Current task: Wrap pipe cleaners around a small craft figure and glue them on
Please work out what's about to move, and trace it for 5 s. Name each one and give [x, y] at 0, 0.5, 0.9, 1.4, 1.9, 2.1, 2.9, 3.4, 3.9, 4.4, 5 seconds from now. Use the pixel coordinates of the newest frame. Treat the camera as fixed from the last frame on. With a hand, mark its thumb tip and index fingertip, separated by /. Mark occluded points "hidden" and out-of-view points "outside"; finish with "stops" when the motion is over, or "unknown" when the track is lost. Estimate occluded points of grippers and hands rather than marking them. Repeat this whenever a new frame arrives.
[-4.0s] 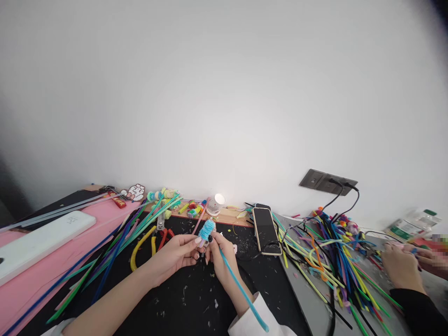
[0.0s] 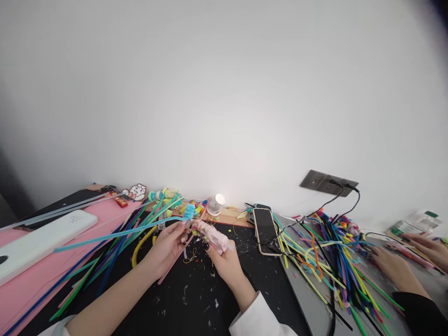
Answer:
craft figure wrapped in blue pipe cleaner: [189, 214] [189, 214] [188, 213] [188, 213] [186, 213] [185, 213] [197, 223] [200, 226] [198, 221] [201, 223] [204, 227]
pink hot glue gun: [214, 236] [212, 237] [213, 235] [213, 235] [219, 228] [216, 232] stops
left hand: [189, 222]/[187, 227] [190, 222]/[187, 227] [188, 221]/[186, 226] [188, 222]/[185, 226] [186, 220]/[183, 225] [186, 219]/[184, 225] [195, 231]/[191, 239] [197, 234]/[191, 243] [197, 226]/[193, 238] [197, 230]/[195, 238] [200, 234]/[196, 245]
right hand: [207, 246]/[203, 243] [207, 246]/[203, 245] [207, 244]/[203, 243] [206, 244]/[202, 242] [217, 238]/[216, 231] [222, 242]/[224, 229] [209, 243]/[206, 247] [212, 244]/[208, 242] [213, 237]/[208, 249] [213, 235]/[213, 252] [212, 238]/[213, 250]

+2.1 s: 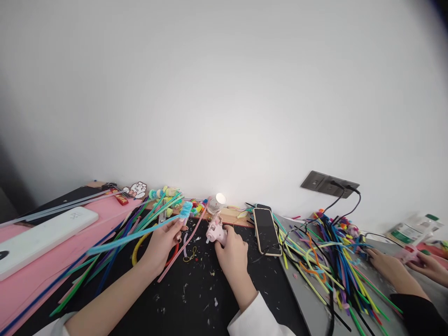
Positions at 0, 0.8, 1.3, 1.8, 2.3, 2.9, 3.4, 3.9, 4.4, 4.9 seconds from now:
craft figure wrapped in blue pipe cleaner: [186, 212] [197, 222] [200, 224] [198, 219] [201, 222] [204, 226] [207, 235] [208, 237] [210, 244] [210, 245]
pink hot glue gun: [216, 231] [220, 241] stops
left hand: [187, 218]/[184, 224] [195, 230]/[191, 238] [197, 233]/[190, 241] [197, 225]/[193, 237] [197, 229]/[195, 237] [200, 233]/[196, 243] [201, 243]/[197, 252] [202, 245]/[204, 248] [203, 250]/[205, 255] [202, 248]/[200, 250]
right hand: [222, 241]/[223, 229] [209, 242]/[205, 245] [212, 243]/[208, 241] [213, 236]/[208, 248] [213, 234]/[212, 251] [212, 237]/[212, 249] [210, 240]/[206, 250] [207, 237]/[209, 246] [203, 246]/[209, 249] [202, 248]/[207, 248]

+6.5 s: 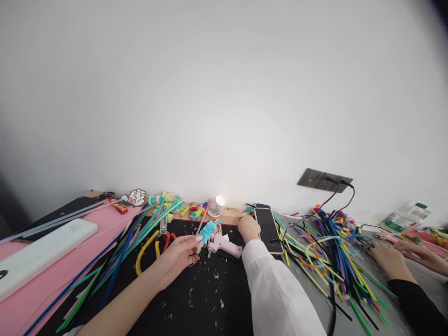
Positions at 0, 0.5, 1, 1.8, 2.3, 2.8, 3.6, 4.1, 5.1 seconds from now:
smartphone in a cream case: [268, 230] [268, 230] [268, 230] [263, 236] stops
translucent glue stick: hidden hidden hidden [232, 209] [234, 210] [260, 196] [227, 212] hidden hidden
right hand: [244, 220]/[245, 222] [241, 218]/[238, 217] [245, 220]/[245, 219] [233, 217]/[225, 212] [243, 218]/[236, 214] [266, 216]/[264, 207] [240, 219]/[235, 222] [265, 216]/[270, 210] [260, 232]/[258, 242]

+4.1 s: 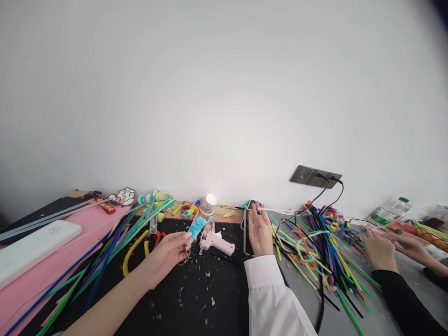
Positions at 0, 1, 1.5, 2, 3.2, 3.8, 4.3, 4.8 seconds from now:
craft figure wrapped in blue pipe cleaner: [197, 227] [197, 227] [197, 228] [204, 237] [190, 221] [184, 218] [203, 236] [204, 238]
pink hot glue gun: [215, 241] [215, 241] [215, 241] [215, 241] [210, 236] [212, 227] [224, 221] [223, 221]
left hand: [191, 235]/[188, 239] [192, 234]/[189, 241] [190, 234]/[188, 240] [200, 245]/[194, 254] [191, 230]/[189, 230] [183, 224]/[179, 227] [197, 236]/[186, 247] [196, 233]/[192, 246]
right hand: [257, 212]/[262, 207] [253, 229]/[250, 238] [252, 225]/[250, 236] [228, 220]/[225, 233] [216, 246]/[217, 234] [213, 240]/[213, 232] [214, 231]/[217, 218] [213, 230]/[215, 221]

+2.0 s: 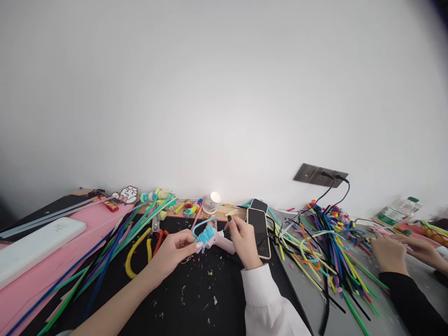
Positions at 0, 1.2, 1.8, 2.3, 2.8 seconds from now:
craft figure wrapped in blue pipe cleaner: [206, 236] [192, 220] [187, 217] [205, 235] [207, 237]
pink hot glue gun: [222, 241] [212, 235] [214, 226] [226, 221] [225, 220]
left hand: [202, 244]/[196, 253] [193, 229]/[191, 228] [186, 223]/[181, 226] [199, 234]/[188, 245] [198, 232]/[195, 245]
right hand: [231, 219]/[227, 232] [218, 244]/[219, 233] [216, 239]/[215, 231] [217, 230]/[219, 216] [215, 229]/[218, 220]

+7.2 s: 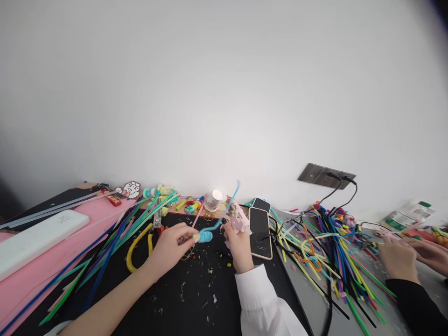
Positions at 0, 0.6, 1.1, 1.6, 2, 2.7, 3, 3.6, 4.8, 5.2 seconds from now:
craft figure wrapped in blue pipe cleaner: [204, 237] [192, 220] [192, 216] [191, 217] [191, 217] [192, 215] [191, 215] [190, 213] [205, 234] [202, 230]
pink hot glue gun: [227, 223] [219, 225] [211, 229] [209, 228] [211, 229] [210, 228] [208, 229] [207, 229] [199, 232] [199, 232]
left hand: [199, 236]/[200, 239] [188, 222]/[186, 218] [186, 224]/[188, 219] [186, 224]/[186, 223] [185, 224]/[186, 225] [184, 223]/[185, 223] [183, 221]/[184, 222] [184, 218]/[182, 221] [194, 236]/[195, 244] [193, 231]/[192, 238]

